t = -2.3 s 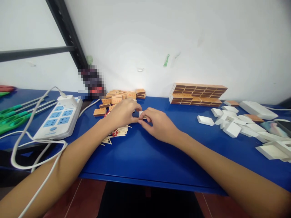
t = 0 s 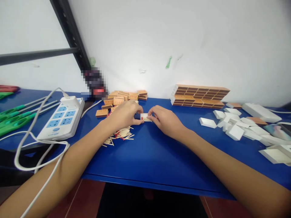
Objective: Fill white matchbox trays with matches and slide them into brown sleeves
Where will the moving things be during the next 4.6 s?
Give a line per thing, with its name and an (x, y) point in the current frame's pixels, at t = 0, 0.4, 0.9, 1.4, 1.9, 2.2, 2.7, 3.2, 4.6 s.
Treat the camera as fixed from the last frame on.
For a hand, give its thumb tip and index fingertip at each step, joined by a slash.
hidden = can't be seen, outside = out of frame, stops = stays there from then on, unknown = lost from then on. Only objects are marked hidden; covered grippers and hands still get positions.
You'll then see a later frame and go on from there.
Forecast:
small bunch of red-tipped matches: hidden hidden (131, 142) (129, 146) (146, 119) hidden hidden hidden hidden
small bunch of red-tipped matches: hidden hidden hidden hidden hidden hidden (127, 138) (129, 138) (149, 119)
left hand: (142, 121)/(141, 116) (140, 118)/(139, 115) (141, 120)/(139, 115) (141, 120)/(139, 116) (142, 121)/(140, 117) (137, 119)/(140, 116) (134, 117)/(140, 115) (138, 118)/(139, 115) (144, 122)/(144, 117)
right hand: (151, 116)/(150, 116) (132, 141)/(133, 138) (137, 138)/(139, 140) (133, 145)/(136, 146) (150, 116)/(150, 116) (137, 130)/(137, 129) (132, 137)/(133, 136) (136, 134)/(138, 136) (152, 116)/(153, 117)

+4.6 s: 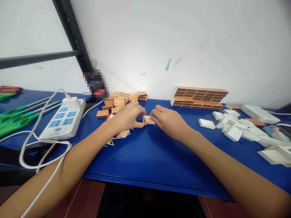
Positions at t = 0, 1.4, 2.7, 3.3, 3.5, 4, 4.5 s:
left hand: (144, 123)/(144, 117) (136, 118)/(141, 116) (143, 122)/(141, 118) (139, 120)/(139, 116) stops
right hand: (152, 117)/(153, 118) (133, 137)/(134, 139) (149, 118)/(148, 118) (141, 133)/(141, 135) (131, 140)/(132, 143) (121, 146)/(125, 145) (149, 119)/(150, 120)

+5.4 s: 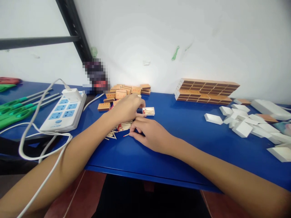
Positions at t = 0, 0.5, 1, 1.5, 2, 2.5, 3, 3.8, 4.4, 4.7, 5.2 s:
white matchbox tray: (149, 111) (148, 112) (148, 111) (149, 112) (149, 113) (151, 115) (153, 116) stops
small bunch of red-tipped matches: (127, 135) (124, 134) (127, 134) (149, 109) hidden hidden hidden hidden hidden hidden hidden
left hand: (144, 115)/(142, 110) (143, 115)/(142, 110) (143, 115)/(142, 110) (145, 116)/(144, 112) (146, 116)/(144, 111) (148, 118)/(146, 113) (149, 119)/(147, 115) stops
right hand: (131, 133)/(131, 135) (128, 132)/(125, 132) (130, 133)/(133, 133) (155, 109)/(155, 110) (154, 112)/(154, 112) (155, 115)/(157, 116) (157, 113)/(158, 114) (161, 114)/(155, 114) (156, 116)/(156, 118) (157, 114)/(156, 115) (159, 116)/(159, 117)

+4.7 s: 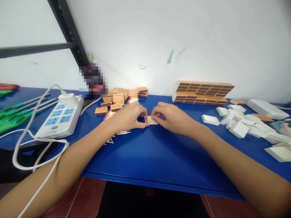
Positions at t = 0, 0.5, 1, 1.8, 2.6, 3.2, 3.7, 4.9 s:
white matchbox tray: (151, 121) (151, 120) (152, 120) (151, 120) (150, 120) (147, 115) stops
left hand: (148, 124)/(146, 118) (148, 124)/(146, 119) (148, 124)/(147, 119) (148, 124)/(146, 119) (147, 123)/(145, 119) (143, 118)/(141, 113) (136, 114)/(140, 112) (138, 114)/(140, 111)
right hand: (155, 116)/(153, 118) (157, 118)/(157, 120) (159, 113)/(160, 116) (154, 117)/(152, 120) (152, 117)/(153, 119) (131, 137)/(132, 138) (133, 134)/(133, 135) (130, 134)/(130, 134)

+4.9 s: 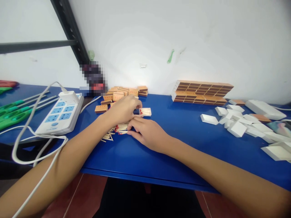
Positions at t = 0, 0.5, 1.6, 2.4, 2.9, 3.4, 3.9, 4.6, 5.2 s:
white matchbox tray: (145, 112) (145, 111) (144, 112) (146, 113) (145, 113) (145, 113) (147, 118) (143, 111) (142, 105)
red-tipped match: hidden hidden (127, 140) (127, 147) (121, 137) (144, 113) hidden hidden hidden
left hand: (138, 113)/(139, 110) (140, 114)/(139, 110) (139, 114)/(139, 110) (141, 116)/(140, 113) (141, 116)/(139, 113) (140, 116)/(139, 112) (144, 120)/(142, 116) (139, 115)/(139, 112) (138, 109)/(136, 105)
right hand: (129, 132)/(130, 132) (130, 132)/(131, 134) (139, 126)/(140, 128) (132, 145)/(134, 145) (126, 135)/(126, 135) (147, 117)/(148, 117) (149, 115)/(145, 116) (139, 123)/(140, 125) (128, 129)/(127, 125)

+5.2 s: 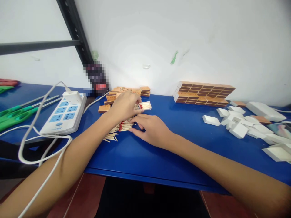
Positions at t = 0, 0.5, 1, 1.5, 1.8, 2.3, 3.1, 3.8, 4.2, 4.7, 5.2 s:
white matchbox tray: (145, 106) (145, 108) (149, 113) (148, 112) (148, 112) (151, 114) (147, 108) (146, 108) (146, 108) (147, 108) (147, 111)
red-tipped match: hidden hidden hidden (159, 120) (158, 122) (159, 120) (150, 126) hidden hidden hidden hidden
small bunch of red-tipped matches: hidden hidden hidden hidden hidden hidden hidden (125, 135) (126, 138) (129, 137) (145, 119)
left hand: (142, 110)/(139, 106) (141, 111)/(139, 107) (145, 116)/(143, 112) (144, 116)/(142, 112) (145, 116)/(142, 112) (147, 119)/(145, 114) (144, 112)/(141, 108) (143, 111)/(140, 107) (144, 112)/(141, 108) (144, 112)/(141, 108) (144, 115)/(142, 112)
right hand: (132, 129)/(131, 126) (136, 127)/(136, 128) (159, 113)/(159, 114) (164, 121)/(166, 123) (163, 124)/(166, 126) (161, 115)/(161, 117) (152, 127)/(155, 129) (131, 134)/(131, 135) (131, 136)/(132, 137) (134, 136)/(135, 138) (149, 118)/(150, 120)

